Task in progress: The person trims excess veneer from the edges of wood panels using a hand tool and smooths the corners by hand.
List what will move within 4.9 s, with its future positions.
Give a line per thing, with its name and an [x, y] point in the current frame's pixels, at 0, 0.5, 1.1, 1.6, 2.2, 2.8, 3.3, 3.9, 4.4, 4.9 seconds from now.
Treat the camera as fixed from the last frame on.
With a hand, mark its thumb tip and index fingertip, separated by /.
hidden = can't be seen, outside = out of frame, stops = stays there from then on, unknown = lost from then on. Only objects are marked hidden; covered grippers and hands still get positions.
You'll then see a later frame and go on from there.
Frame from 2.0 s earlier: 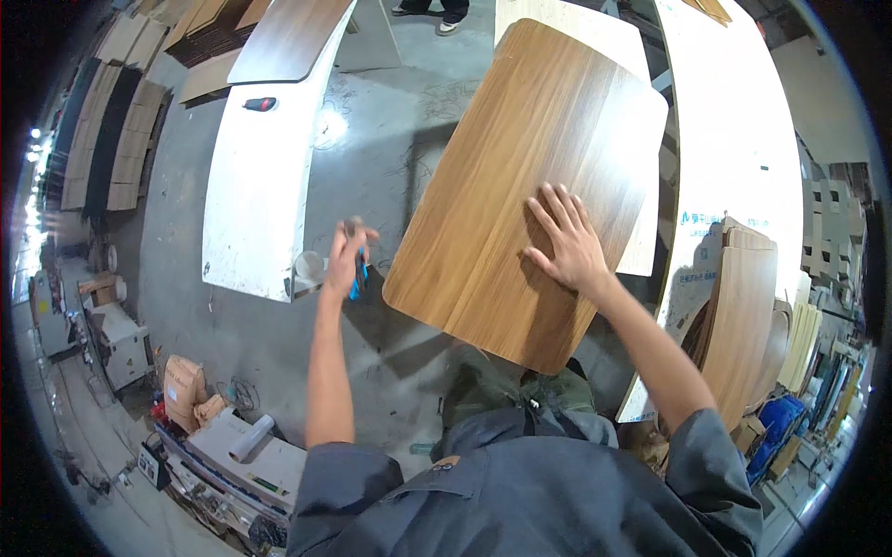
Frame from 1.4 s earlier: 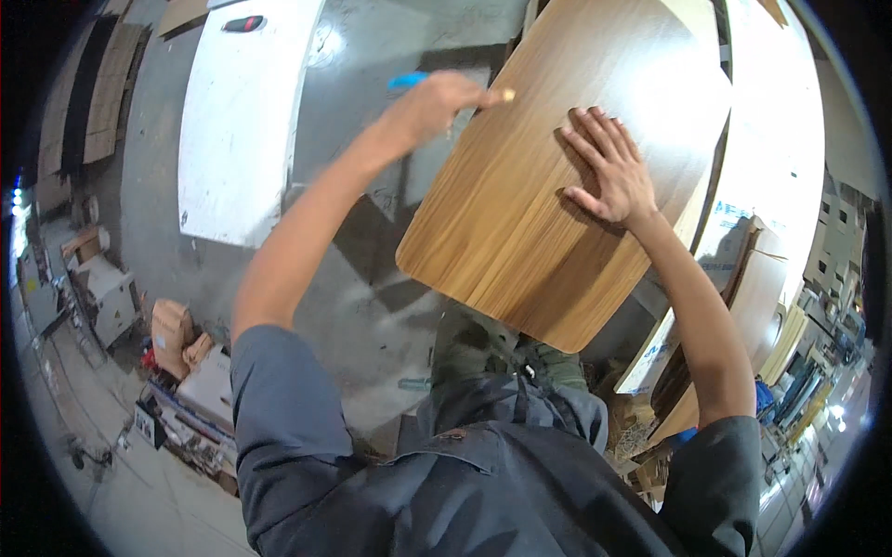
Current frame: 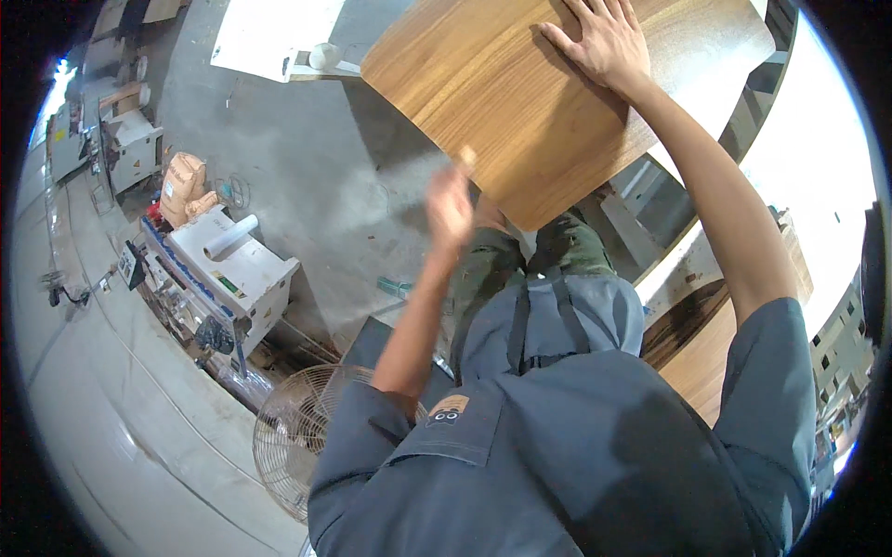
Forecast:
brown wood-grain panel with rounded corners: [564, 63] [570, 43] [515, 11] [513, 46] [597, 8] [581, 20] [573, 27] [594, 58] [576, 59] [583, 99]
blue-handled trimming knife: hidden [527, 245] [378, 177] [320, 154] outside outside outside [458, 107] outside [456, 123]
left hand: [469, 181]/[478, 158] [527, 212]/[522, 209] [394, 152]/[396, 155] [332, 125]/[338, 125] outside outside outside [479, 112]/[499, 83] outside [486, 132]/[508, 116]
right hand: [552, 24]/outside [572, 46]/outside [599, 51]/[640, 35] [698, 131]/[734, 151] [647, 154]/[693, 164] [601, 48]/[619, 3] [570, 40]/[602, 2] [654, 9]/[699, 5] [655, 52]/[700, 39] [655, 30]/[702, 24]

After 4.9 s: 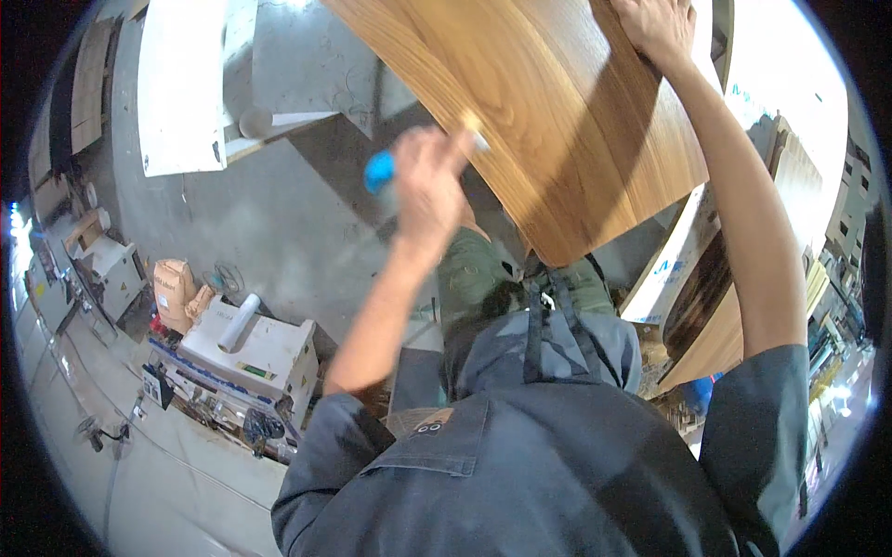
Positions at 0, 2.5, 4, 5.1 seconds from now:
brown wood-grain panel with rounded corners: [544, 77] [506, 6] [513, 12] outside
blue-handled trimming knife: [418, 157] [312, 91] [257, 8] outside
left hand: [455, 154]/[473, 128] [358, 26]/[354, 35] outside outside
right hand: outside [638, 134]/[663, 100] [602, 243]/[605, 230] [753, 131]/[738, 122]

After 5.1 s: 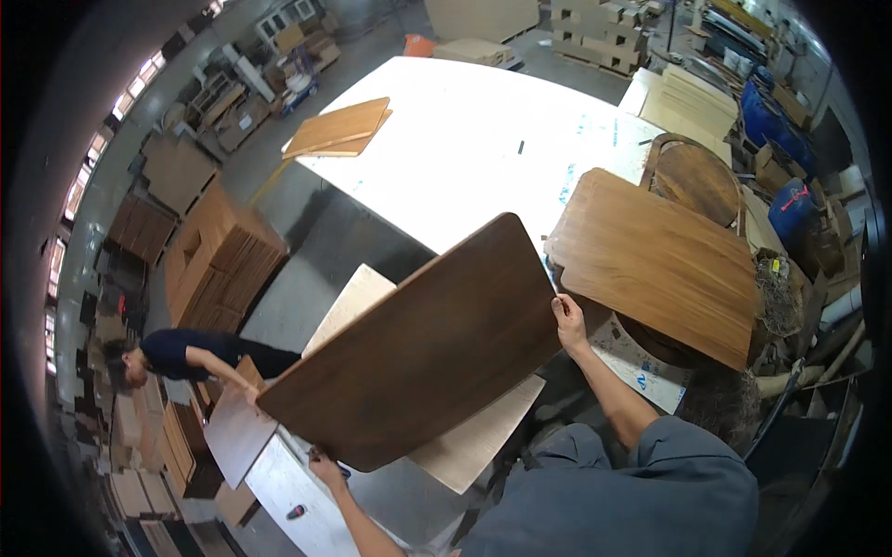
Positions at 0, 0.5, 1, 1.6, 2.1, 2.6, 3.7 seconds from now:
brown wood-grain panel with rounded corners: [425, 348] [456, 392] [462, 396] [448, 410] [447, 411] [451, 424] [445, 420]
blue-handled trimming knife: [334, 466] [401, 513] [476, 549] [538, 534] [475, 520] [476, 527] [353, 457]
left hand: [307, 449]/[318, 452] [379, 492]/[392, 500] [443, 525]/[456, 531] [537, 529]/[544, 530] [485, 524]/[465, 525] [484, 530]/[464, 528] [353, 465]/[348, 452]
right hand: [550, 296]/[547, 299] [542, 297]/[546, 298] [581, 306]/[584, 314] [484, 406]/[480, 387] [372, 438]/[357, 411] [366, 437]/[354, 414] [378, 425]/[362, 415]

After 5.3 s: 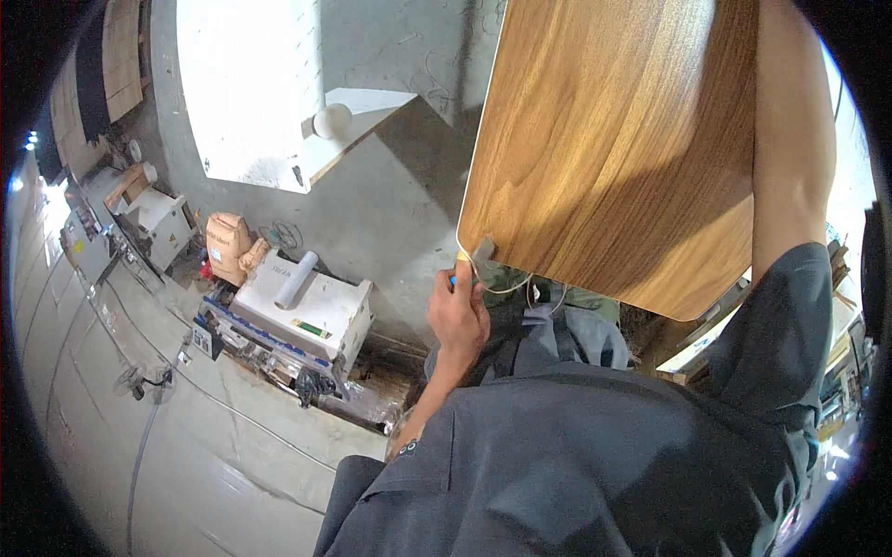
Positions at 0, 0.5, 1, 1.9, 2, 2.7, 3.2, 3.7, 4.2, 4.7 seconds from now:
brown wood-grain panel with rounded corners: hidden hidden [664, 53] [723, 31] [735, 52] [700, 57] [686, 19] [682, 23] [698, 37] [709, 25]
blue-handled trimming knife: [467, 267] [433, 222] [471, 25] outside outside outside [422, 63] outside outside outside
left hand: [475, 281]/[464, 252] [442, 233]/[443, 203] [468, 55]/[472, 4] outside outside [389, 8]/outside [423, 82]/[421, 48] outside outside outside

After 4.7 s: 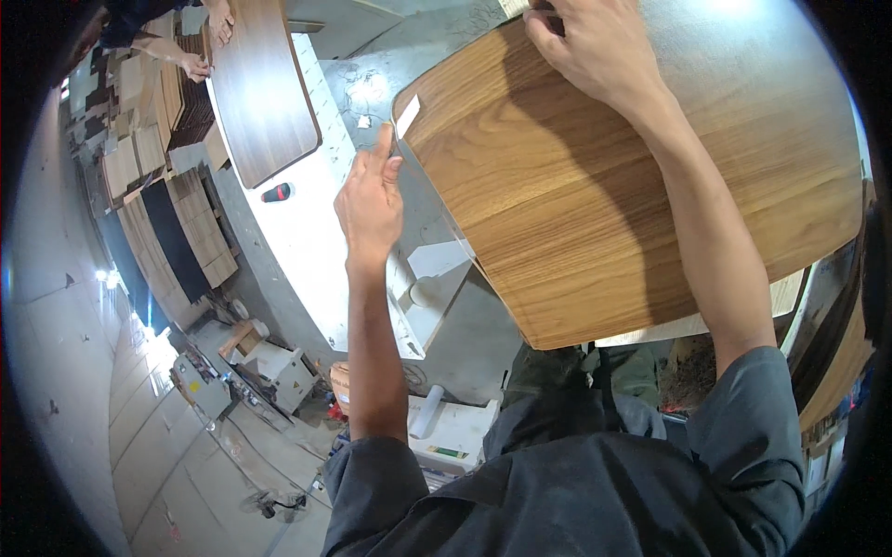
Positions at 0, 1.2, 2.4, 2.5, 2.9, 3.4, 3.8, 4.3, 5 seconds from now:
brown wood-grain panel with rounded corners: [634, 167] hidden hidden [609, 158] [608, 124] [600, 90] [596, 81] [606, 102] [602, 92]
blue-handled trimming knife: [396, 132] [490, 338] [462, 251] [458, 240] [439, 147] outside [370, 11] [369, 2] [400, 101]
left hand: [397, 155]/[387, 124] [498, 350]/[484, 329] [474, 266]/[463, 234] [470, 254]/[458, 223] [444, 165]/[437, 131] [388, 14]/outside [364, 30]/[365, 7] [348, 15]/outside [417, 97]/[419, 112]

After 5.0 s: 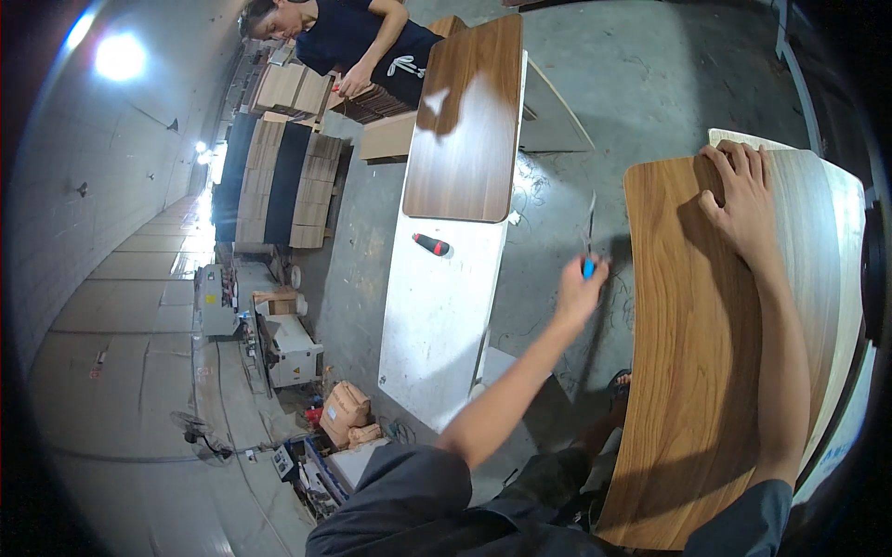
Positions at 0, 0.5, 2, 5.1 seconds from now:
blue-handled trimming knife: [590, 251] [622, 394] [588, 232] outside
left hand: [604, 258]/[597, 268] [642, 398]/[639, 385] [599, 225]/[606, 219] [650, 551]/[658, 545]
right hand: [716, 192]/[715, 152] [718, 182]/[718, 149] [745, 347]/[766, 298] unknown

